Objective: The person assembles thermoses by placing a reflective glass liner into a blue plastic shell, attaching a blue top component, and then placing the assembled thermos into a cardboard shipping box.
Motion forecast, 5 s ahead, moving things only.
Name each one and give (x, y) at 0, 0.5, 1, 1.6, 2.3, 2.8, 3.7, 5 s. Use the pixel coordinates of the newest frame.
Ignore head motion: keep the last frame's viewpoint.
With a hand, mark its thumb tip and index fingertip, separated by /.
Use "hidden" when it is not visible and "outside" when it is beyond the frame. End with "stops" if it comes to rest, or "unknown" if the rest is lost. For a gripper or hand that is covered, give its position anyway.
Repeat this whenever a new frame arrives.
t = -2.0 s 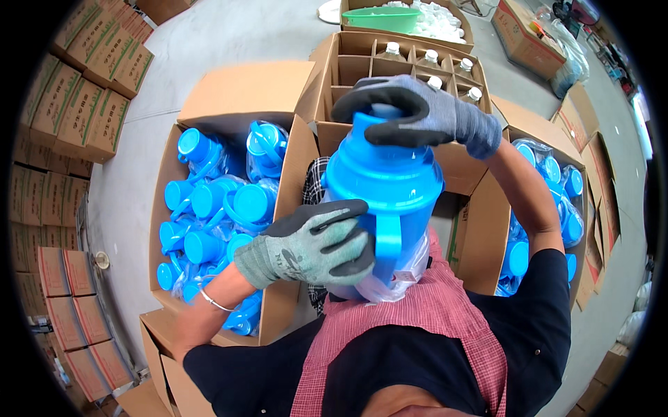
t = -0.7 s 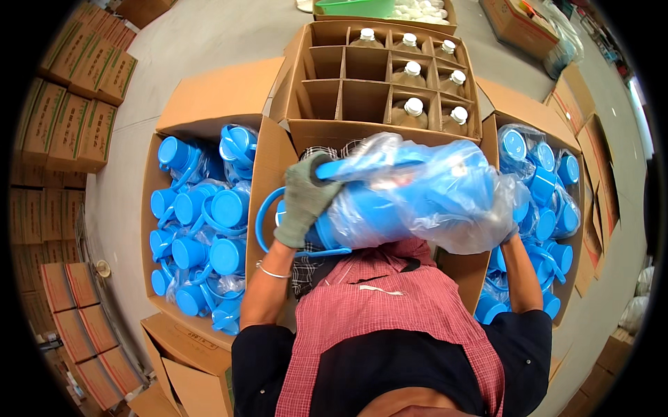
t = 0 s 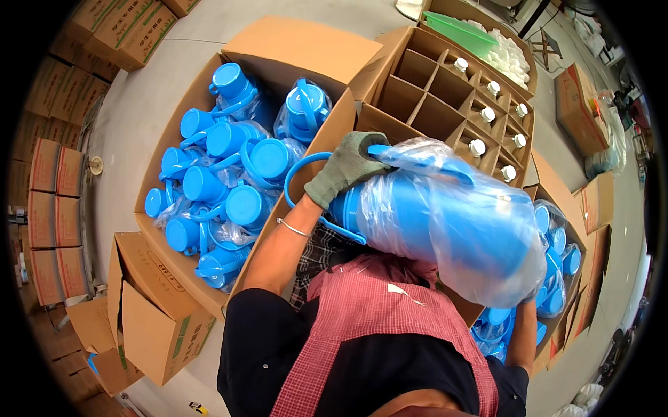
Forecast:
blue thermos: (433, 214) (422, 130) (266, 123) (250, 101) (262, 109) stops
blue thermos shell with handles: (302, 122) (302, 122) (302, 122) (302, 122) (294, 112) (289, 73) (392, 199) (393, 189)
blue cup lid: (306, 101) (306, 101) (306, 101) (306, 101) (292, 81) (228, 10) (410, 70) (259, 91)
blue thermos top with spout: hidden hidden hidden hidden (296, 102) (270, 46) (402, 124) (406, 115)
clear plastic bag: (470, 224) (464, 136) (236, 63) hidden hidden hidden hidden hidden
left hand: (394, 168)/(387, 149) (316, 155)/(314, 146) (281, 169)/(281, 155) (225, 129)/(244, 110) (268, 134)/(254, 114) (214, 52)/(202, 38) (386, 94)/(380, 62) (329, 64)/(335, 60)
right hand: (516, 257)/(525, 246) (497, 135)/(507, 106) (275, 220)/(230, 185) (249, 100)/(235, 71) (308, 74)/(311, 69) (414, 56)/(417, 45) (422, 90)/(432, 61) (421, 88)/(422, 64)

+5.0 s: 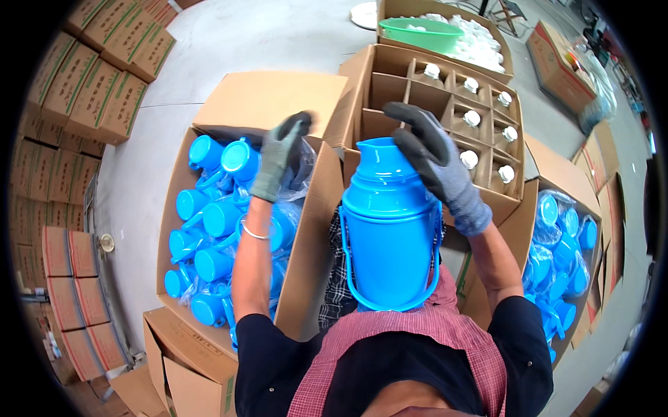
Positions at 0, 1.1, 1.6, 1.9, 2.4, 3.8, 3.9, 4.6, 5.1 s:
blue thermos shell with handles: (389, 250) (398, 229) (398, 229) (398, 229) (398, 229) (398, 229) (398, 229) (406, 240) (388, 285)
blue thermos top with spout: (386, 177) (411, 155) (406, 129) (421, 139) (307, 123) (409, 145) (407, 148) (416, 158) (405, 215)
silver glass liner with white stopper: (430, 76) (430, 76) (430, 76) (427, 79) (449, 37) (407, 108) (402, 116) (411, 128) (409, 185)
left hand: (299, 126)/(305, 118) (372, 123)/(372, 109) (412, 131)/(376, 84) (416, 122)/(404, 97) (267, 115)/(287, 102) (402, 118)/(401, 105) (393, 123)/(393, 115) (416, 174)/(383, 128) (388, 172)/(399, 169)
right hand: (395, 146)/(391, 113) (432, 133)/(432, 102) (425, 73)/(438, 63) (420, 82)/(427, 67) outside (424, 130)/(415, 109) (424, 126)/(410, 112) (441, 131)/(403, 120) (475, 261)/(494, 120)

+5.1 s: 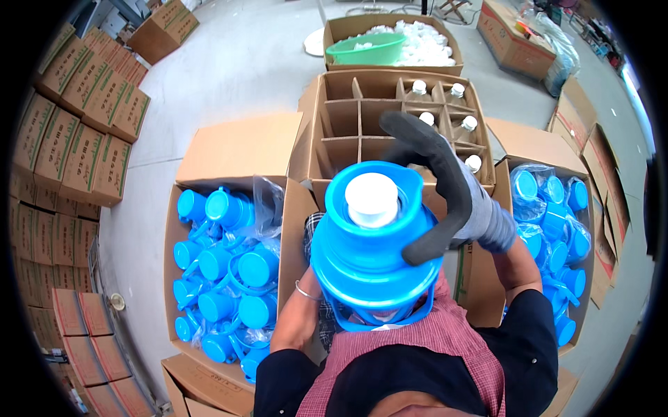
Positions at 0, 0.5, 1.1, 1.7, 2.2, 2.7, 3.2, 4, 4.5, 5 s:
blue thermos shell with handles: (378, 297) (378, 253) (380, 249) (385, 267) (373, 284) (381, 285) (380, 311) (359, 282) (372, 265) (417, 253)
blue thermos top with spout: (374, 229) (431, 230) (401, 215) (405, 206) (371, 223) (385, 224) (392, 248) (255, 254) (326, 300) (383, 330)
silver glass liner with white stopper: (372, 200) (439, 199) hidden hidden (375, 171) (390, 183) (405, 195) hidden hidden hidden
left hand: (346, 193)/(359, 188) (356, 270)/(342, 249) (426, 302)/(424, 272) (420, 307)/(419, 286) (359, 322)/(363, 293) (381, 324)/(390, 298) (330, 294)/(336, 265) (306, 248)/(313, 231) (323, 233)/(330, 231) (352, 294)/(333, 262)
right hand: (405, 260)/(390, 125) (415, 245)/(472, 172) (387, 193)/(397, 144) (391, 175)/(388, 153) (375, 217)/(360, 161) (372, 199)/(364, 166) (393, 245)/(357, 183) (455, 210)/(455, 172) (447, 263)/(425, 253) (430, 184)/(440, 182)

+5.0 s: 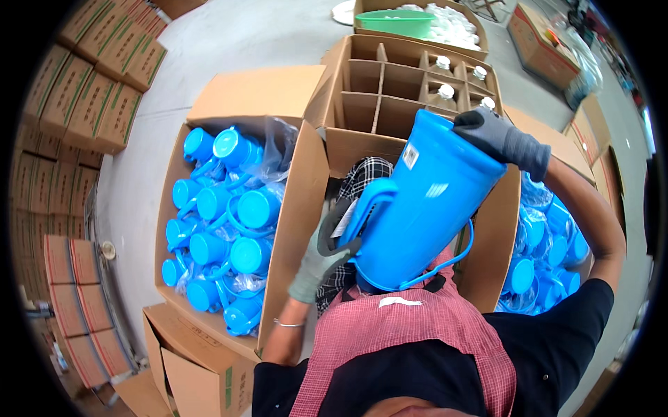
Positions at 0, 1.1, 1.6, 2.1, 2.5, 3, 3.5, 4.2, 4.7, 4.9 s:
blue thermos shell with handles: (428, 203) (361, 186) (353, 185) (353, 185) (368, 189) (270, 158) (210, 151) (270, 169) stops
blue thermos top with spout: (384, 281) hidden hidden (374, 272) (369, 231) (355, 141) (233, 113) (274, 156) stops
silver glass liner with white stopper: hidden hidden hidden hidden hidden (420, 140) (269, 91) (271, 151) stops
clear plastic bag: (279, 149) (276, 154) (287, 150) (331, 178) (363, 185) (262, 164) (210, 165) (285, 147) hidden hidden
left hand: (354, 241)/(339, 205) (276, 163)/(260, 151) (270, 150)/(273, 137) (306, 257)/(309, 242) (323, 233)/(317, 217) (208, 188)/(221, 186) (229, 156)/(229, 150) (239, 169)/(230, 165) (269, 174)/(268, 162) (342, 201)/(345, 187)
right hand: (448, 134)/(456, 139) (376, 136)/(360, 124) (306, 117)/(306, 101) (425, 233)/(419, 225) (443, 271)/(422, 246) (428, 146)/(442, 172) (231, 49)/(238, 69) (256, 210)/(249, 203) (551, 213)/(558, 209) (529, 231)/(541, 225)

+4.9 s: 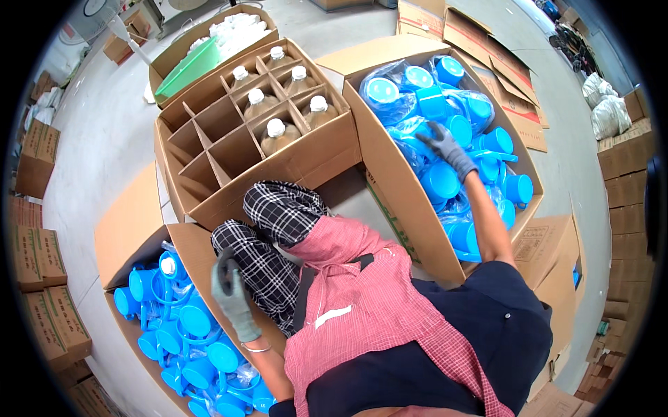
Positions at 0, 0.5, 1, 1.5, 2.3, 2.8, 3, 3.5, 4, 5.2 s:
blue thermos shell with handles: (412, 148) (414, 141) (529, 81) (293, 240) (266, 251) stops
blue cup lid: (423, 133) (421, 122) (376, 130) (243, 168) (198, 168) (147, 252) (143, 254) (161, 266) stops
blue thermos top with spout: hidden hidden (503, 19) (248, 198) (229, 198) (220, 193) (220, 193) (220, 193) (218, 206) (204, 183)
clear plastic bag: (409, 146) (411, 139) (533, 88) (273, 226) (255, 257) (264, 264) stops
left hand: (235, 267)/(229, 254) (268, 248)/(263, 234) (296, 122)/(295, 103) (209, 233)/(205, 222) (183, 173)/(178, 151) (171, 264)/(145, 264) (160, 254)/(137, 263) (175, 233)/(168, 227) (190, 191)/(189, 174) (212, 189)/(171, 147)

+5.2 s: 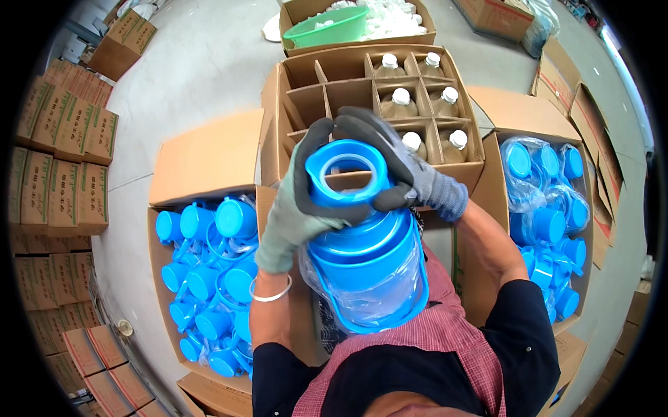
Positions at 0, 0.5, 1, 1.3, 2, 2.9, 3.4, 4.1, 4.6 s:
blue thermos top with spout: (352, 193) (339, 155) (326, 140) (266, 135) (197, 186) (254, 156) (331, 156) (344, 206) (348, 203)
silver glass liner with white stopper: (412, 146) (406, 146) (415, 119) (436, 71) (345, 131) (347, 256) stops
left hand: (368, 215)/(328, 132) (362, 198)/(310, 116) (346, 182)/(324, 158) (290, 168)/(260, 158) (161, 197)/(140, 187) (332, 193)/(183, 181) (302, 125)/(296, 106) (314, 202)/(312, 178) (311, 185)/(315, 180)
right hand: (380, 214)/(349, 125) (402, 154)/(403, 122) (430, 86)/(441, 49) (501, 16)/outside outside (304, 250)/(262, 203) (380, 116)/(368, 103) (345, 185)/(333, 159) (345, 177)/(328, 164)

